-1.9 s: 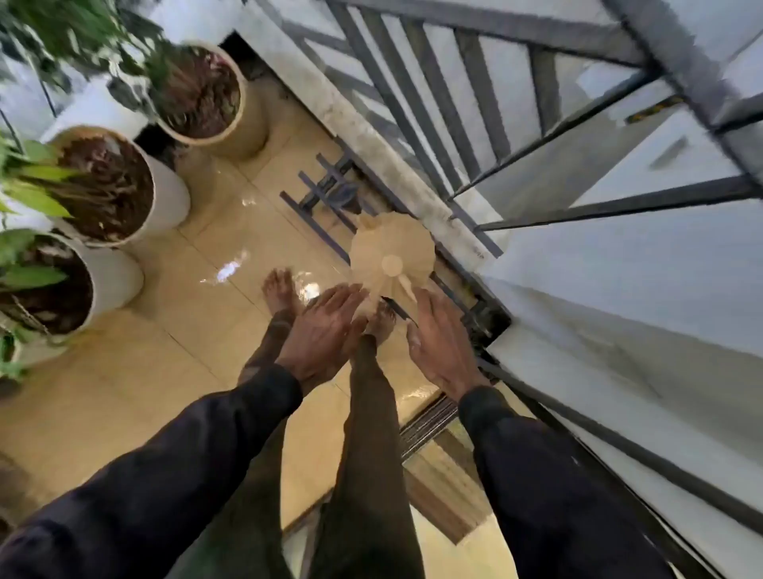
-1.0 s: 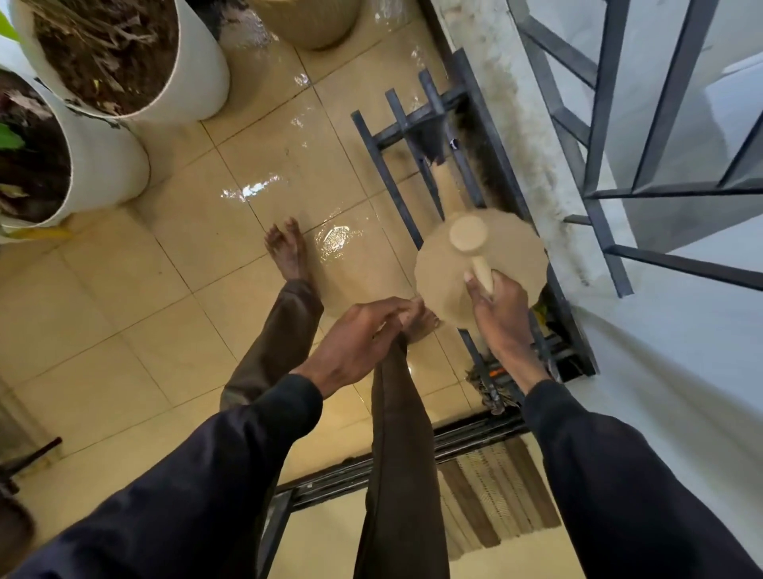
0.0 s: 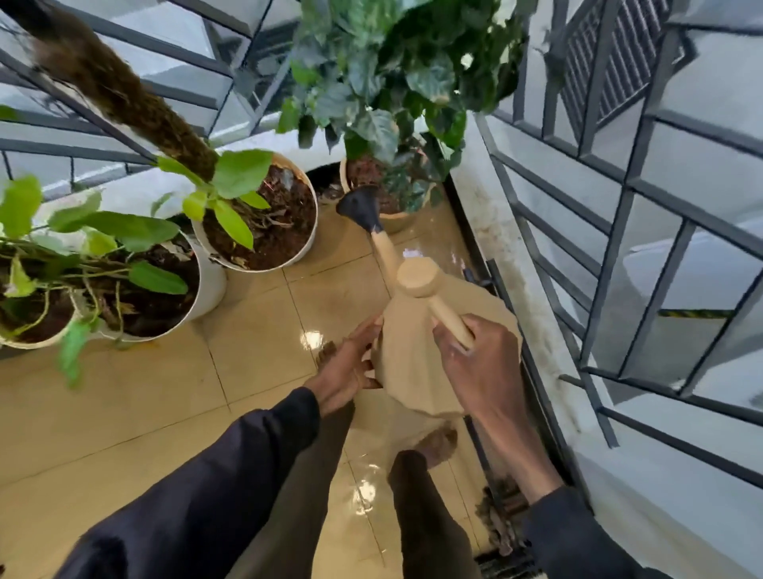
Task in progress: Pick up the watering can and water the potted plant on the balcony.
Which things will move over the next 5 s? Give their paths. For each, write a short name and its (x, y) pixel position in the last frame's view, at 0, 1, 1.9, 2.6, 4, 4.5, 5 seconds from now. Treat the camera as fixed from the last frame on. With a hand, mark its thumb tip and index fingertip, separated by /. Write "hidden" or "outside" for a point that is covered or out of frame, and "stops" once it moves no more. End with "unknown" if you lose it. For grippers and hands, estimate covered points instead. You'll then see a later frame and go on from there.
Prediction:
beige watering can with black nozzle: (439, 343) (456, 258) (476, 232) (476, 228) (460, 272) (458, 267) (448, 264)
left hand: (383, 322)/(388, 317) (401, 246)/(423, 258) (419, 235)/(439, 250) (422, 232)/(440, 247) (416, 250)/(406, 247) (417, 253)/(401, 243) (406, 248)/(388, 239)
right hand: (435, 324)/(440, 346) (450, 184)/(468, 212) (453, 152)/(483, 155) (456, 139)/(493, 158) (501, 246)/(499, 269) (498, 239)/(524, 282) (491, 238)/(512, 284)

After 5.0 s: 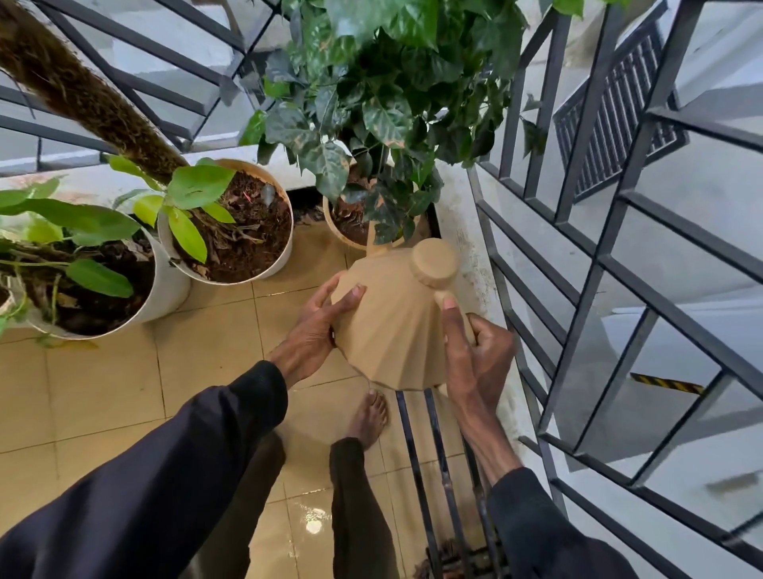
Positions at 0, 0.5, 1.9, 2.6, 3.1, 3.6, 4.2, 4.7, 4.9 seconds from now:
beige watering can with black nozzle: (399, 316) (369, 326) (193, 355) (200, 348) (199, 346) (197, 348) (191, 349) (174, 346) (164, 343)
left hand: (361, 291)/(351, 275) (336, 299)/(329, 280) (156, 360)/(193, 357) (138, 363)/(192, 365) (142, 361)/(189, 365) (139, 361)/(187, 362) (147, 354)/(181, 347) (138, 330)/(174, 334) (127, 333)/(169, 328)
right hand: (444, 297)/(458, 352) (412, 314)/(413, 364) (158, 285)/(183, 330) (176, 261)/(212, 290) (174, 261)/(209, 290) (174, 265)/(205, 297) (185, 291)/(193, 326) (174, 305)/(200, 325) (163, 305)/(192, 322)

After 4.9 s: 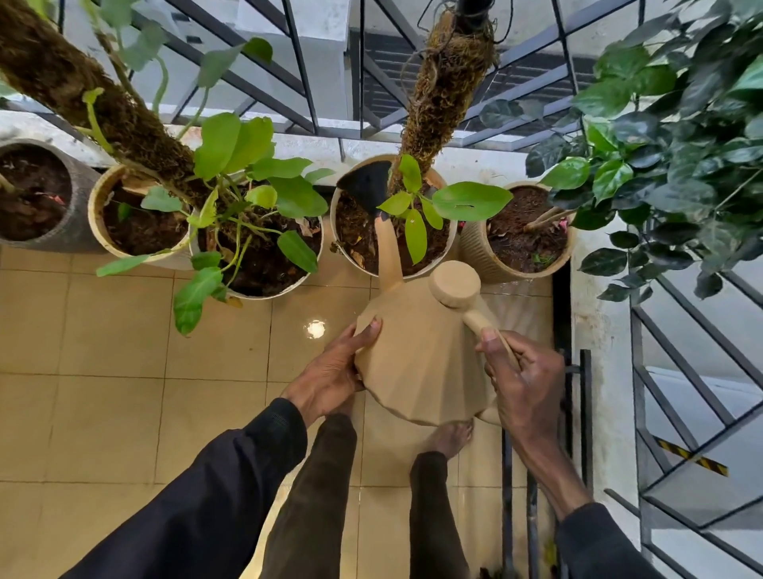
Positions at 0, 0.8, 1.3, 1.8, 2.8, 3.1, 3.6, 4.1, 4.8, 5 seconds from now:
beige watering can with black nozzle: (427, 347) (426, 363) (399, 391) (294, 420) (260, 390) (263, 393) (263, 394) (249, 399) (181, 402) (172, 398)
left hand: (384, 327)/(382, 321) (378, 343)/(371, 322) (357, 371)/(349, 340) (249, 404)/(272, 384) (208, 373)/(253, 384) (213, 374)/(254, 385) (216, 375)/(256, 385) (209, 381)/(241, 379) (149, 389)/(172, 349) (140, 386)/(156, 343)
right hand: (495, 327)/(479, 339) (505, 366)/(486, 384) (471, 397)/(458, 399) (294, 373)/(319, 401) (242, 306)/(281, 327) (247, 308)/(284, 329) (247, 313)/(283, 344) (242, 341)/(271, 379) (199, 386)/(231, 409) (201, 387)/(224, 416)

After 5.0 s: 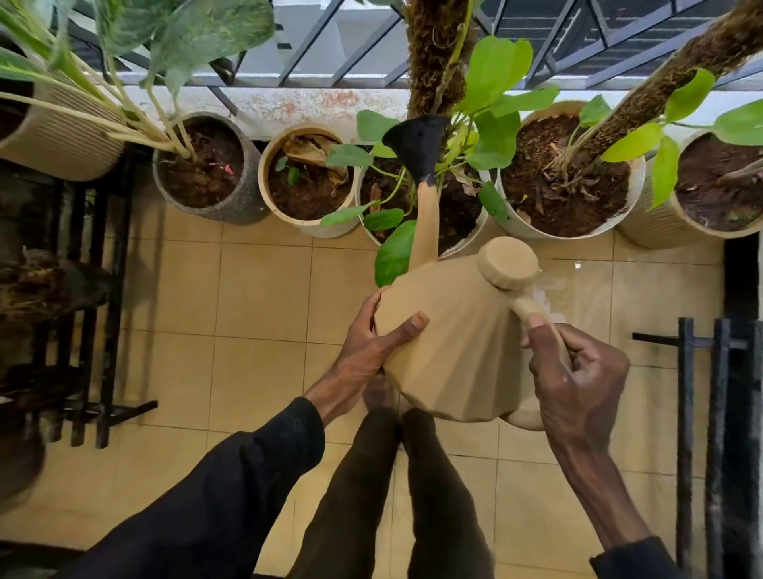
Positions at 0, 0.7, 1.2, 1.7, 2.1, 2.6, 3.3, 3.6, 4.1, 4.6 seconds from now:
beige watering can with black nozzle: (455, 335) (436, 317) (331, 302) (279, 263) (266, 238) (252, 235) (286, 232) (295, 236) (299, 244) (282, 231)
left hand: (420, 323)/(393, 288) (404, 319)/(374, 285) (293, 299)/(291, 274) (236, 253)/(266, 257) (229, 231)/(265, 257) (204, 224)/(248, 253) (239, 230)/(275, 259) (246, 241)/(277, 258) (266, 259)/(275, 251) (255, 243)/(262, 226)
right hand: (541, 315)/(526, 354) (506, 299)/(498, 326) (379, 273)/(390, 310) (270, 188)/(286, 232) (255, 147)/(271, 180) (244, 139)/(268, 168) (272, 138)/(294, 168) (277, 150)/(314, 188) (286, 168)/(325, 219) (281, 189)/(314, 232)

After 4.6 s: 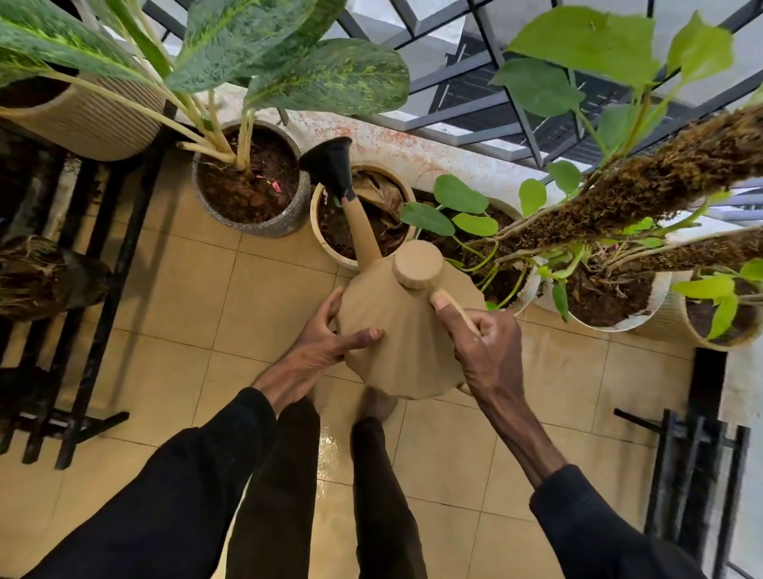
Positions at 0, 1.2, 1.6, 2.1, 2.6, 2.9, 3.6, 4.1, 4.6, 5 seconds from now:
beige watering can with black nozzle: (408, 324) (390, 320) (319, 316) (236, 280) (226, 256) (227, 250) (230, 249) (203, 251) (113, 255) outside
left hand: (380, 333)/(349, 287) (371, 337)/(341, 281) (297, 327)/(283, 280) (190, 279)/(223, 278) (186, 261)/(226, 268) (185, 259)/(230, 267) (187, 257)/(225, 261) (163, 252)/(188, 247) (84, 259)/(120, 227) outside/(25, 206)
right hand: (441, 299)/(464, 347) (431, 304)/(451, 356) (342, 280)/(379, 346) (200, 194)/(246, 248) (160, 149)/(215, 201) (162, 139)/(215, 188) (181, 135)/(231, 177) (173, 144)/(221, 219) (31, 129)/(132, 252) outside/(63, 334)

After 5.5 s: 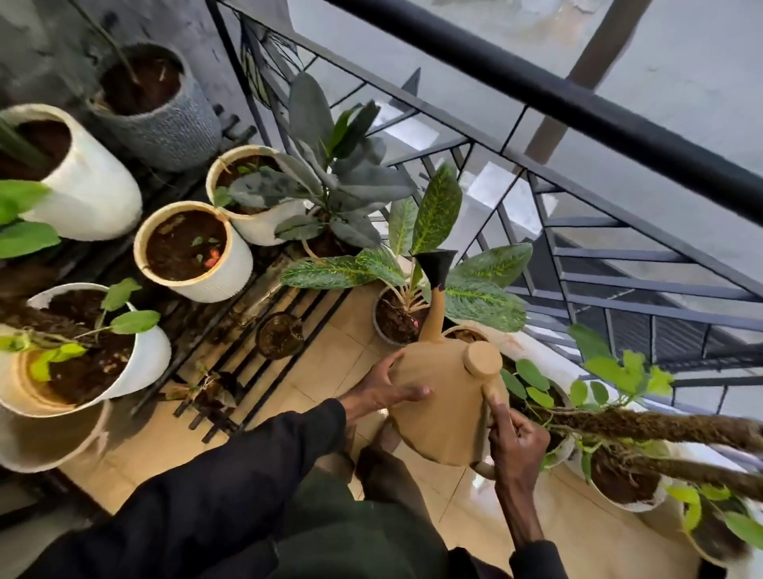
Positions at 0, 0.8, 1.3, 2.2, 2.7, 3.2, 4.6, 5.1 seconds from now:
beige watering can with black nozzle: (444, 400) (400, 338) (332, 287) (327, 245) (335, 238) (331, 238) (325, 266) (332, 261)
left hand: (435, 393)/(406, 353) (378, 333)/(361, 308) (311, 275)/(310, 279) (304, 238)/(319, 254) (307, 227)/(321, 252) (300, 222)/(317, 249) (306, 253)/(305, 254) (316, 251)/(308, 247)
right hand: (497, 400)/(484, 425) (437, 311)/(444, 353) (347, 231)/(370, 274) (322, 178)/(354, 214) (332, 175)/(356, 195) (329, 173)/(354, 197) (351, 226)/(357, 255) (362, 221)/(369, 257)

